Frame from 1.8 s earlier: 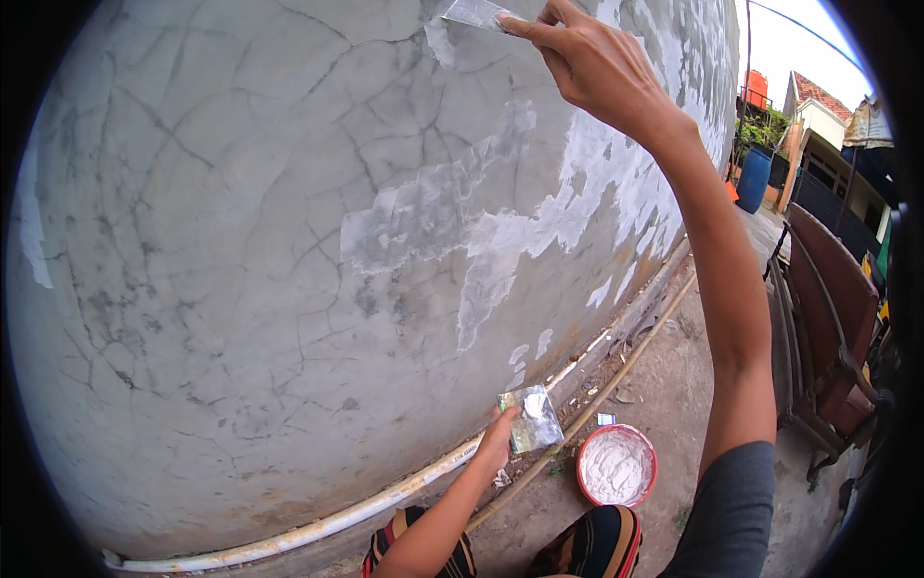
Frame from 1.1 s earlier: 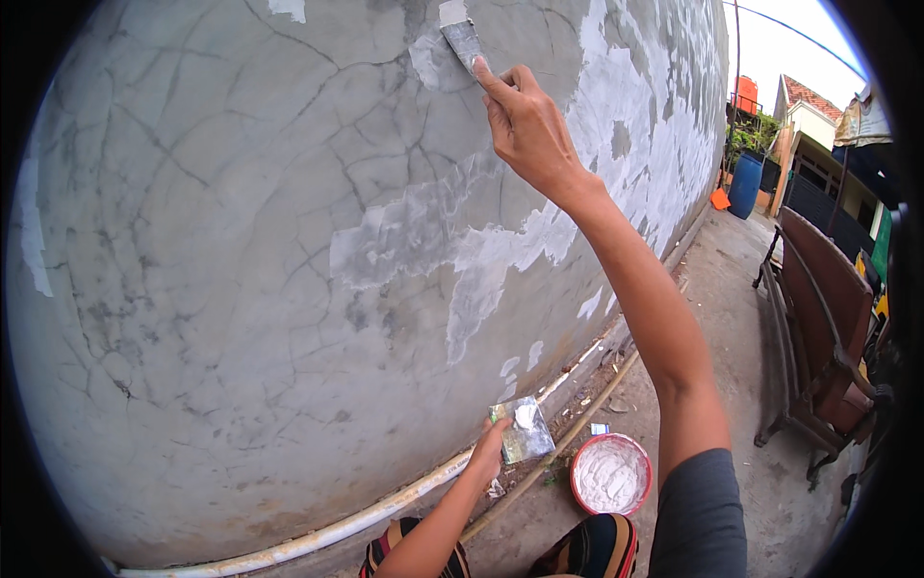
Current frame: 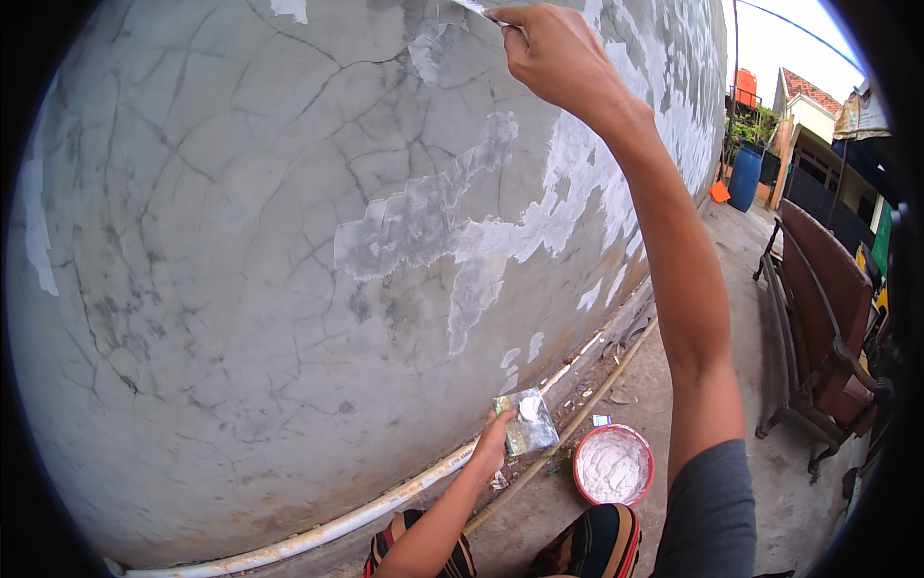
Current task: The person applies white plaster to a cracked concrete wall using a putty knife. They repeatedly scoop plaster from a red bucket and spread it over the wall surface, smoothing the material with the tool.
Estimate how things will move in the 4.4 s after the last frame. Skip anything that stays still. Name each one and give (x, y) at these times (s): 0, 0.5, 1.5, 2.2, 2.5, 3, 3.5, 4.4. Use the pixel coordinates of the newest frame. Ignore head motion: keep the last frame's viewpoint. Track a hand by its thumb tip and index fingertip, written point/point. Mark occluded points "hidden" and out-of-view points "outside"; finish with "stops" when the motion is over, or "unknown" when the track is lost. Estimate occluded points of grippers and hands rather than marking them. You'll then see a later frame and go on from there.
metal putty knife with wooden handle: (481, 10) (484, 21) (476, 36) (485, 74) (476, 65) (501, 33) (496, 45) (472, 108)
right hand: (523, 48)/(499, 27) (520, 52)/(503, 34) (517, 58)/(492, 39) (522, 98)/(503, 70) (479, 114)/(477, 83) (532, 44)/(516, 40) (526, 70)/(508, 52) (492, 137)/(481, 109)

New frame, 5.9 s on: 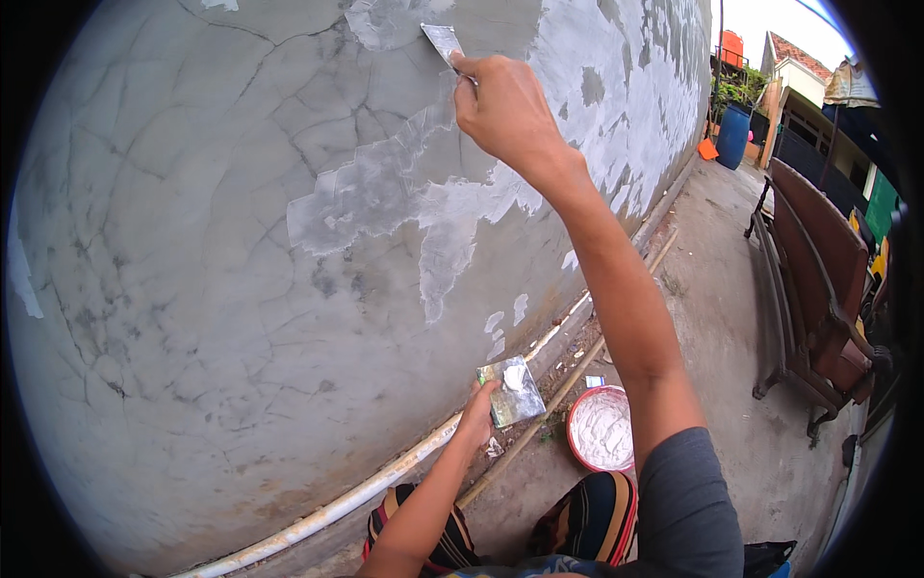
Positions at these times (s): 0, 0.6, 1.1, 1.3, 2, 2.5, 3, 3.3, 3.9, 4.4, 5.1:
metal putty knife with wooden handle: (450, 51) (458, 37) (481, 15) (471, 28) (462, 43) (495, 33) (528, 368) (536, 394) (590, 396) (580, 412) (566, 442)
square metal plate with dab of plaster: (511, 392) (512, 392) (513, 390) (517, 389) (511, 392) (512, 389) (491, 383) (498, 397) (511, 408) (516, 435) (514, 437)
left hand: (498, 381)/(494, 376) (499, 380)/(497, 376) (498, 379)/(497, 375) (503, 380)/(499, 374) (496, 380)/(495, 380) (498, 378)/(497, 376) (475, 381)/(489, 373) (484, 390)/(497, 380) (498, 402)/(500, 384) (510, 421)/(508, 400) (508, 423)/(509, 401)
right hand: (473, 83)/(461, 61) (511, 30)/(486, 33) (506, 44)/(491, 26) (474, 60)/(469, 36) (501, 47)/(481, 35) (521, 66)/(508, 44) (560, 382)/(533, 363) (572, 406)/(545, 391) (611, 408)/(603, 398) (596, 404)/(595, 403) (578, 436)/(581, 431)

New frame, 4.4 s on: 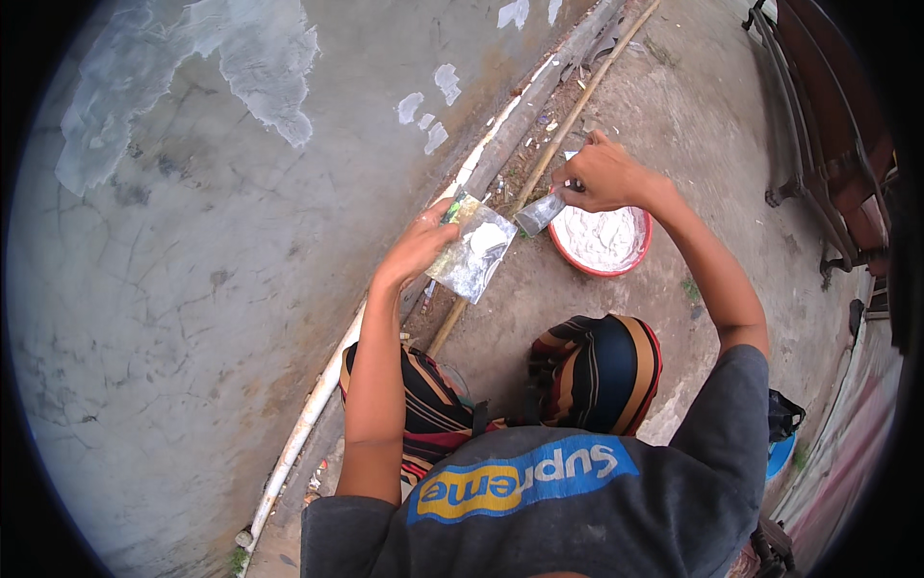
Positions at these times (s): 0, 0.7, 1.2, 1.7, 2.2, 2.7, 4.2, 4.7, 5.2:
metal putty knife with wooden handle: (549, 207) (535, 249) (533, 194) (546, 227) (548, 218) (547, 234) (504, 238) (490, 265) (552, 182)
square metal plate with dab of plaster: (471, 247) (468, 250) (468, 233) (452, 225) (452, 233) (468, 261) (473, 260) (464, 245) (393, 236)
left hand: (456, 233)/(455, 202) (452, 236)/(455, 204) (452, 221)/(457, 194) (434, 216)/(449, 188) (430, 223)/(435, 197) (458, 243)/(457, 211) (460, 238)/(448, 216) (444, 229)/(435, 207) (365, 225)/(372, 202)
right hand: (567, 195)/(568, 192) (550, 240)/(554, 232) (536, 192)/(542, 208) (551, 221)/(561, 224) (556, 216)/(568, 212) (558, 235)/(578, 218) (517, 235)/(530, 223) (507, 246)/(518, 235) (558, 187)/(548, 187)

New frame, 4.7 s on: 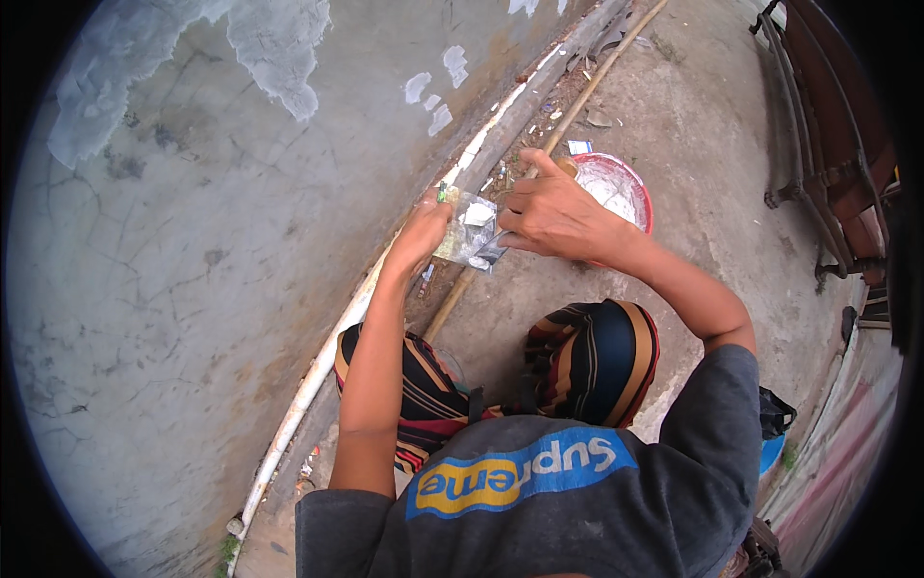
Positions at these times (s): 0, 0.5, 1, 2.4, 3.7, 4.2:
metal putty knife with wooden handle: (495, 249) (557, 169) (493, 53) outside outside outside
square metal plate with dab of plaster: (466, 228) (396, 217) (179, 270) (203, 261) stops
left hand: (447, 211)/(437, 189) (368, 203)/(375, 181) (150, 239)/(170, 241) (162, 232)/(185, 228) stops
right hand: (513, 230)/(524, 220) (564, 174)/(553, 173) (511, 58)/(477, 46) outside outside outside

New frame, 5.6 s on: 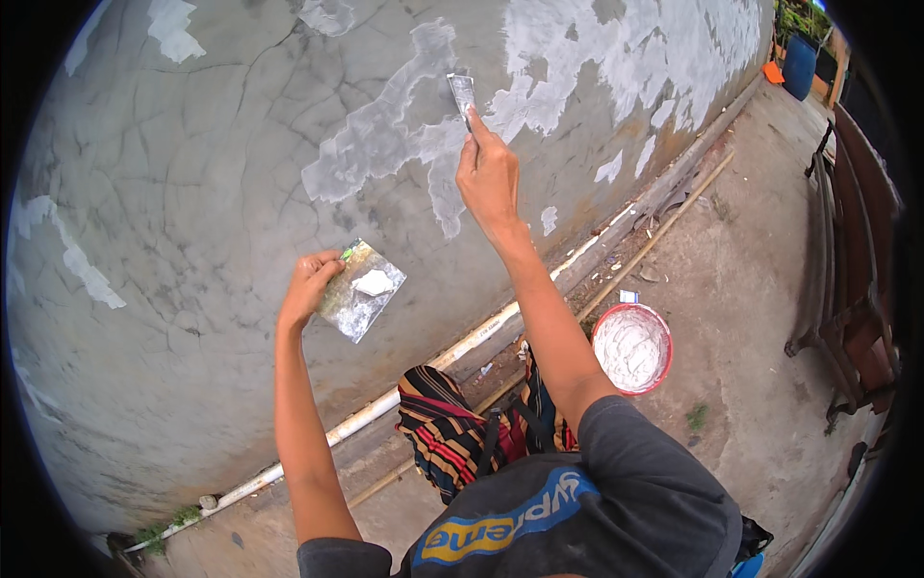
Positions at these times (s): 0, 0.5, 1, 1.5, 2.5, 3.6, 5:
metal putty knife with wooden handle: (466, 104) (477, 98) (452, 156) (488, 256) (503, 321) (505, 341) (523, 157)
square metal plate with dab of plaster: (360, 290) (359, 290) (390, 291) (447, 288) (449, 336) (457, 352) (427, 405)
left hand: (338, 264)/(349, 269) (339, 264)/(350, 269) (369, 264)/(379, 271) (424, 268)/(437, 267) (424, 324)/(433, 319) (426, 338)/(436, 335) (408, 410)/(408, 403)
right hand: (466, 147)/(470, 115) (492, 138)/(486, 114) (472, 184)/(464, 160) (520, 279)/(499, 257) (540, 342)/(509, 319) (538, 341)/(519, 331) (517, 188)/(524, 162)

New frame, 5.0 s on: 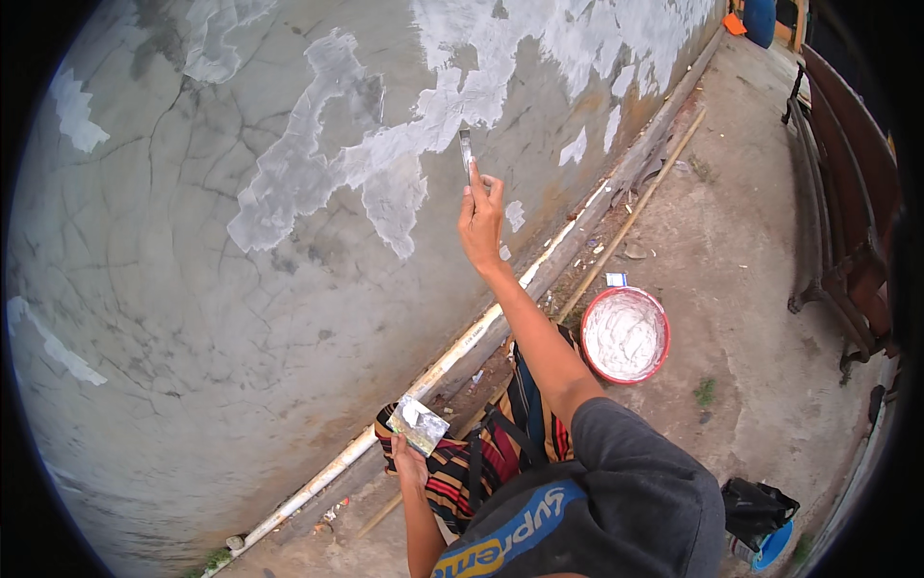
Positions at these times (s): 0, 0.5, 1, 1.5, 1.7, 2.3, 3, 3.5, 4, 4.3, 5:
metal putty knife with wooden handle: (468, 156) (491, 159) (497, 156) (470, 186) (481, 145) (468, 158) (482, 152) (486, 153) (473, 149) (482, 176) (491, 149)
right hand: (467, 192)/(470, 161) (495, 195)/(490, 162) (508, 193)/(500, 161) (473, 214)/(471, 187) (487, 175)/(485, 151) (456, 191)/(465, 164) (498, 188)/(483, 160) (508, 184)/(490, 157) (464, 184)/(471, 155) (489, 197)/(487, 174) (495, 174)/(493, 156)

